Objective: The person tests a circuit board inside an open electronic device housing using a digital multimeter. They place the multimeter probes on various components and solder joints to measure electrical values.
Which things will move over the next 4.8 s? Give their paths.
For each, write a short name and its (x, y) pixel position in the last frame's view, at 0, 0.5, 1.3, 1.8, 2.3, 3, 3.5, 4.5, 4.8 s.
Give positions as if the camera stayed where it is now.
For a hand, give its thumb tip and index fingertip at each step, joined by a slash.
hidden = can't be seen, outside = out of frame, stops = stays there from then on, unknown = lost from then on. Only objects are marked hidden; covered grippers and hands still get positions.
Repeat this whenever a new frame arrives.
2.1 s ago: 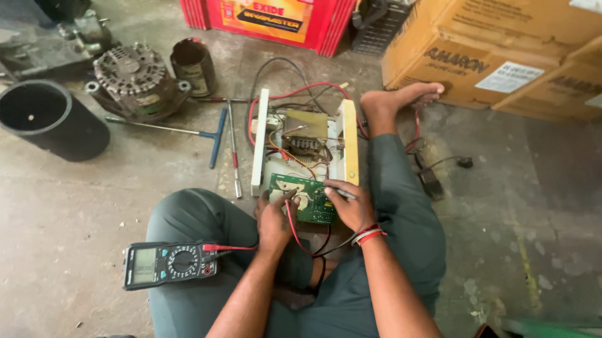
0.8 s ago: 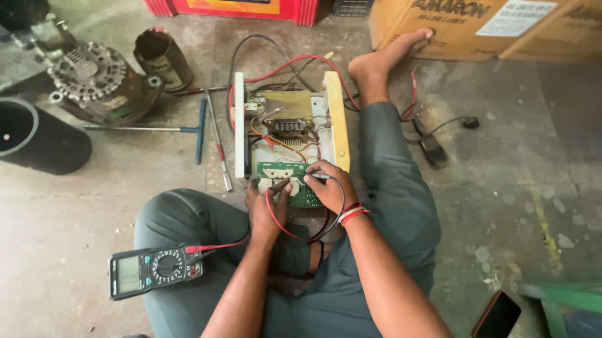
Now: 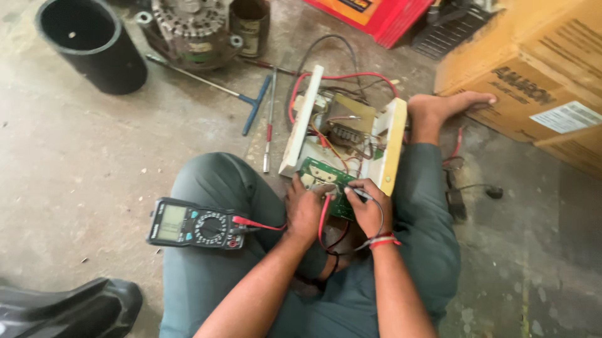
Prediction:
multimeter probe with red lead: (325, 190) (323, 198) (325, 202) (326, 205) (334, 214) (334, 208) (325, 198) (331, 201) (329, 192)
multimeter probe with black lead: (360, 192) (357, 196) (358, 188) (345, 180) (357, 199) (351, 187) (364, 186) (351, 173) (359, 175)
left hand: (329, 198)/(331, 187) (323, 205)/(329, 193) (322, 206)/(328, 196) (324, 210)/(330, 199) (330, 208)/(331, 199) (333, 208)/(336, 198) (332, 204)/(330, 193) (329, 207)/(334, 196) (334, 197)/(330, 191)
right hand: (348, 190)/(352, 186) (342, 197)/(345, 190) (339, 185)/(348, 186) (338, 187)/(348, 180) (339, 191)/(346, 193) (338, 185)/(348, 188) (345, 186)/(348, 185) (335, 175)/(345, 174) (341, 176)/(347, 174)

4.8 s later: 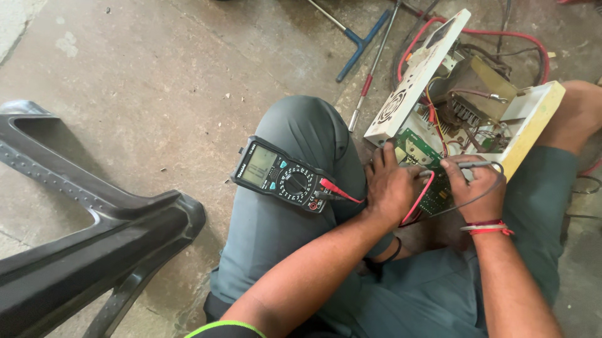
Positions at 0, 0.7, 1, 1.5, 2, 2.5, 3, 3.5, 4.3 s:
multimeter probe with red lead: (420, 173) (415, 175) (417, 185) (417, 181) (415, 180) (414, 186) (418, 179) (421, 185) (418, 168)
multimeter probe with black lead: (468, 165) (460, 187) (446, 194) (446, 170) (466, 172) (433, 186) (463, 176) (447, 181) (444, 183)
left hand: (426, 179)/(421, 172) (419, 182)/(423, 171) (413, 186)/(424, 177) (416, 188)/(426, 178) (414, 186)/(425, 174) (417, 188)/(422, 182) (416, 186)/(424, 172) (414, 183)/(421, 174) (420, 173)/(416, 165)
right hand: (446, 160)/(451, 160) (437, 179)/(445, 173) (432, 182)/(438, 175) (434, 167)/(438, 164) (444, 167)/(447, 165) (426, 177)/(428, 168) (441, 168)/(444, 165) (432, 173)/(435, 168) (431, 174)/(436, 168)

